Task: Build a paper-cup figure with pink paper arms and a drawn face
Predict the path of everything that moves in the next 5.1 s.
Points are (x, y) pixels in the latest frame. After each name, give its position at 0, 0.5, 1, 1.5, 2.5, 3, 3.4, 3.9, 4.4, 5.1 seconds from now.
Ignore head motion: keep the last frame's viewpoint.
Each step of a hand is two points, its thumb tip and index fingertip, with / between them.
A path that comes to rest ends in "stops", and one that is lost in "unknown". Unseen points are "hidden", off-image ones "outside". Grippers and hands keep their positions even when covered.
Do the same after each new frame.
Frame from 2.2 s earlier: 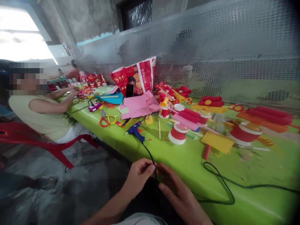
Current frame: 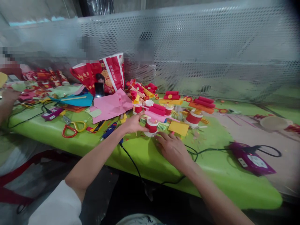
long yellow paper strip: (124, 119) (124, 119) (124, 119) (124, 119) (124, 119) (124, 119) (124, 119) (124, 119) (124, 119) (116, 122)
left hand: (148, 132)/(146, 114) (150, 131)/(146, 115) (153, 131)/(147, 116) (146, 130)/(142, 113) (79, 143)/(88, 156) (120, 118)/(114, 107) (129, 116)/(123, 107) (122, 103)/(117, 99) (120, 116)/(118, 115) (113, 119)/(110, 121)
right hand: (159, 142)/(155, 136) (160, 137)/(157, 134) (158, 134)/(159, 130) (162, 140)/(159, 134) (153, 149)/(153, 144) stops

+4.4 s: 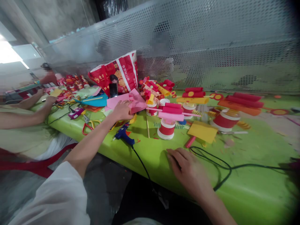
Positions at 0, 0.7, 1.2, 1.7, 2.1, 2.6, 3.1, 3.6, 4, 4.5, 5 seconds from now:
translucent glue stick: hidden hidden (132, 117) (142, 127) (134, 122) (126, 123) (82, 110) (152, 140) (175, 155) (223, 159) outside
long yellow paper strip: (133, 119) (126, 123) (122, 126) (139, 131) (143, 131) (145, 131) (143, 131) (143, 132) (143, 132) (143, 132) (147, 133)
left hand: (132, 116)/(131, 115) (125, 120)/(122, 121) (125, 122)/(123, 122) (135, 132)/(133, 132) (130, 128)/(127, 128) (117, 130)/(117, 131) (79, 128)/(80, 131) (139, 149)/(136, 149) (158, 165)/(154, 156) (153, 156)/(153, 156) (159, 161)/(161, 154)
right hand: (168, 155)/(167, 152) (168, 155)/(167, 152) (168, 155)/(167, 152) (144, 147)/(137, 138) (156, 146)/(153, 144) (157, 144)/(154, 143) (155, 144)/(151, 143) (158, 152)/(154, 142) (172, 157)/(166, 154) (225, 158)/(218, 156) (291, 167)/(279, 162)

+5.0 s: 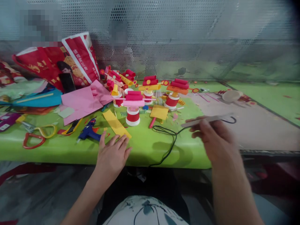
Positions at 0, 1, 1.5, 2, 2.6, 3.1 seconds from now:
translucent glue stick: (206, 120) hidden hidden hidden (175, 122) hidden
yellow paper rectangle: (159, 112) (159, 112) (155, 111) (155, 111) (178, 116) (178, 116)
left hand: (130, 146)/(131, 140) (121, 140)/(128, 137) (128, 138)/(132, 136) (130, 143)/(135, 141) (136, 161)/(145, 158) (112, 160)/(115, 157)
right hand: (200, 121)/(196, 120) (167, 113)/(165, 113) (163, 112)/(161, 113) (164, 114)/(159, 115) (193, 119)/(190, 121) (147, 142)/(144, 141)

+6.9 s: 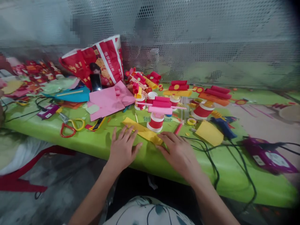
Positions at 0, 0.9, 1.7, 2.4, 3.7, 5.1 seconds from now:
long yellow paper strip: (143, 131) (144, 135) (147, 137) stops
pink paper sheets: (111, 101) (111, 101) (111, 91) (108, 95) (114, 105) (112, 102)
left hand: (140, 143)/(139, 131) (115, 124)/(116, 120) (104, 98)/(104, 100) (101, 103)/(103, 104) (104, 111)/(103, 112) (94, 99)/(99, 89)
right hand: (158, 143)/(158, 135) (166, 142)/(164, 138) stops

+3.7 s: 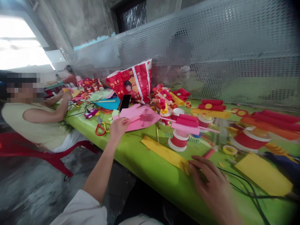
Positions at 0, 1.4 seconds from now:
left hand: (129, 120)/(128, 120) (124, 109)/(129, 102)

